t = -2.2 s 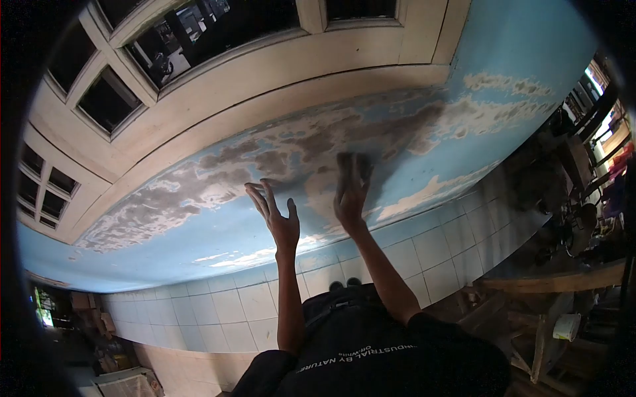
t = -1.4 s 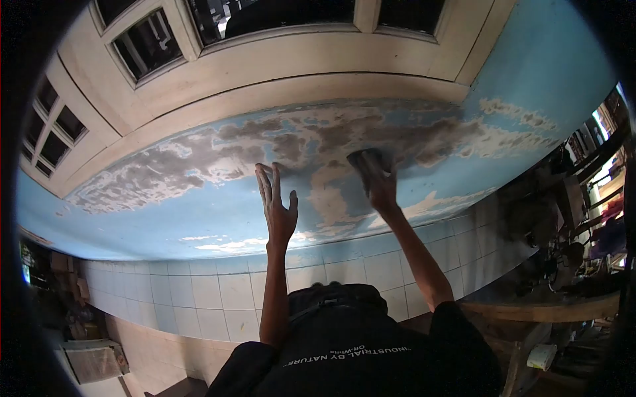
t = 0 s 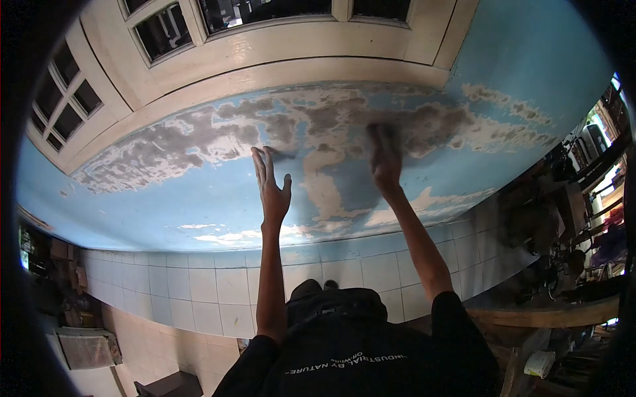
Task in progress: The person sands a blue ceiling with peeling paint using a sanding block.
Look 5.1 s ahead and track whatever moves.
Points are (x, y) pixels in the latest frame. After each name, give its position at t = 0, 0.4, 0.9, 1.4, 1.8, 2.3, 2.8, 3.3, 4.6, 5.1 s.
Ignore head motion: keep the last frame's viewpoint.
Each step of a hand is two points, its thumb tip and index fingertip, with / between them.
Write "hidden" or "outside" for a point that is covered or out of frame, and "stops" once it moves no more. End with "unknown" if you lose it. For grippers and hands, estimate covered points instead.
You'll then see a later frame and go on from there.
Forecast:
dark sanding block: (384, 139) (360, 148) (366, 143) (393, 140) (395, 140) (391, 146) (371, 145) (332, 156) (315, 163) (342, 154)
right hand: (370, 149)/(370, 130) (359, 155)/(353, 138) (351, 153)/(351, 135) (369, 145)/(372, 126) (376, 146)/(382, 127) (368, 147)/(378, 129) (353, 154)/(363, 137) (331, 165)/(330, 147) (329, 170)/(326, 153) (339, 165)/(338, 148)

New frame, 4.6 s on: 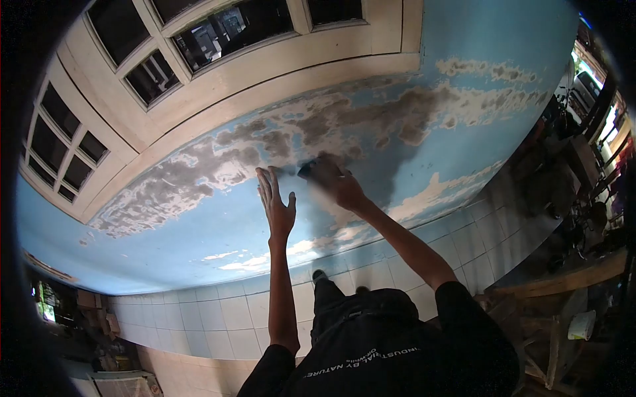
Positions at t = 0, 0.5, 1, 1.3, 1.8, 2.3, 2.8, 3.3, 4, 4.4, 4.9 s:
dark sanding block: (318, 171) (341, 158) (366, 145) (354, 151) (359, 148) (329, 163) (357, 147) (378, 143) (361, 144) (355, 144) (366, 146)
right hand: (332, 175)/(326, 160) (341, 168)/(335, 152) (354, 156)/(354, 139) (345, 165)/(337, 149) (351, 158)/(351, 142) (339, 173)/(335, 155) (339, 162)/(335, 147) (364, 152)/(368, 139) (347, 156)/(357, 138) (340, 159)/(343, 142) (350, 160)/(353, 146)

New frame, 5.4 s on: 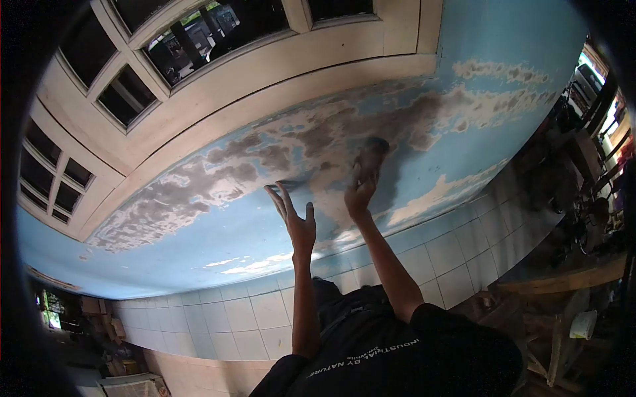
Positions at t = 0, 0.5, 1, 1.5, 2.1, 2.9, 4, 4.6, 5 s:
dark sanding block: (372, 155) (366, 157) (340, 166) (336, 166) (375, 153) (372, 157) (367, 150) (352, 155) (344, 155)
right hand: (352, 170)/(353, 155) (345, 171)/(349, 156) (337, 179)/(341, 161) (328, 180)/(327, 162) (355, 169)/(357, 153) (351, 173)/(353, 157) (356, 166)/(361, 152) (343, 173)/(346, 158) (332, 174)/(336, 155)

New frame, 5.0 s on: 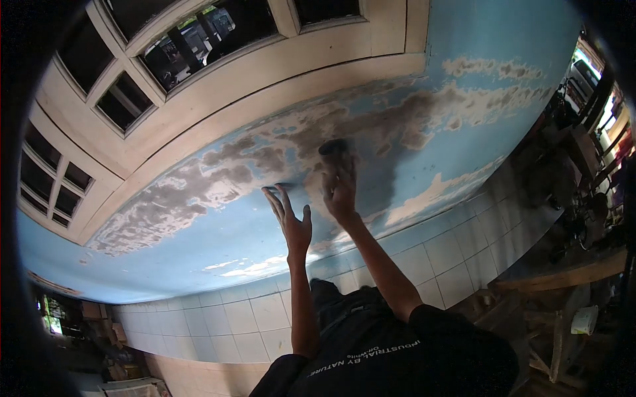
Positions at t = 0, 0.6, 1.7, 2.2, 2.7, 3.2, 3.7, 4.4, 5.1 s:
dark sanding block: (337, 156) (372, 147) (373, 153) (349, 155) (326, 154) (345, 150) (367, 147) (340, 156) (393, 151)
right hand: (326, 174)/(329, 155) (349, 166)/(349, 154) (355, 167)/(358, 157) (334, 174)/(335, 160) (325, 172)/(321, 163) (330, 171)/(326, 160) (343, 170)/(347, 155) (338, 172)/(337, 159) (371, 166)/(374, 156)

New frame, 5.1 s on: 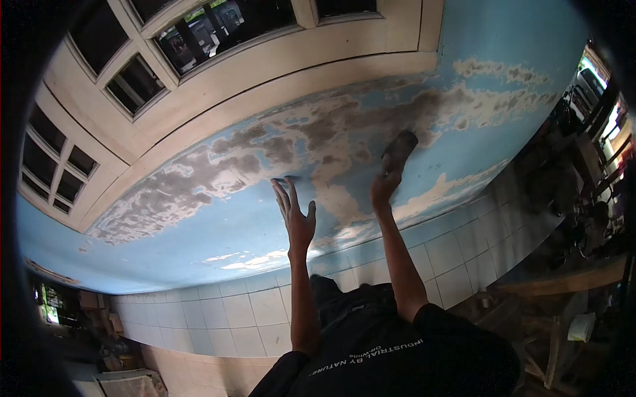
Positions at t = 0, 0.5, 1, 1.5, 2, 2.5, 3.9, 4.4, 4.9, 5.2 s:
dark sanding block: (400, 148) (389, 147) (373, 151) (359, 153) (348, 152) (349, 152) (358, 159) (367, 160) (376, 155) (377, 146)
right hand: (378, 162)/(382, 152) (366, 169)/(365, 155) (356, 167)/(357, 153) (347, 170)/(346, 157) (337, 175)/(339, 162) (350, 167)/(350, 153) (360, 174)/(359, 161) (377, 166)/(374, 155) (377, 170)/(375, 156) (371, 163)/(374, 148)

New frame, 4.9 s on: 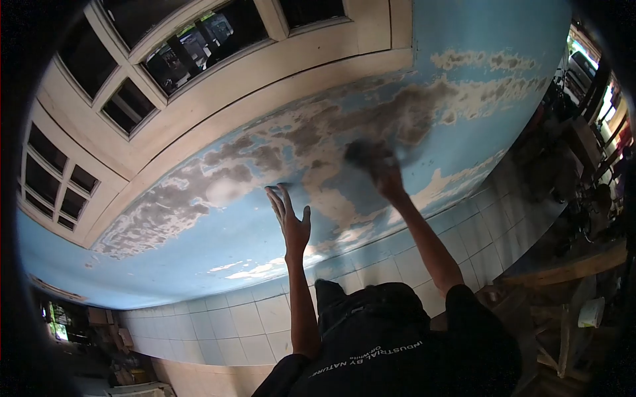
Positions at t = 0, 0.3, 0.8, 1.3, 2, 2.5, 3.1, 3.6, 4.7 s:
dark sanding block: (366, 156) (365, 146) (350, 159) (348, 163) (395, 141) (385, 143) (334, 170) (342, 168) (395, 140)
right hand: (368, 171)/(364, 157) (361, 164)/(362, 149) (355, 173)/(353, 160) (358, 174)/(353, 165) (374, 158)/(375, 150) (375, 159)/(378, 150) (339, 182)/(337, 168) (348, 181)/(345, 168) (373, 156)/(375, 145)

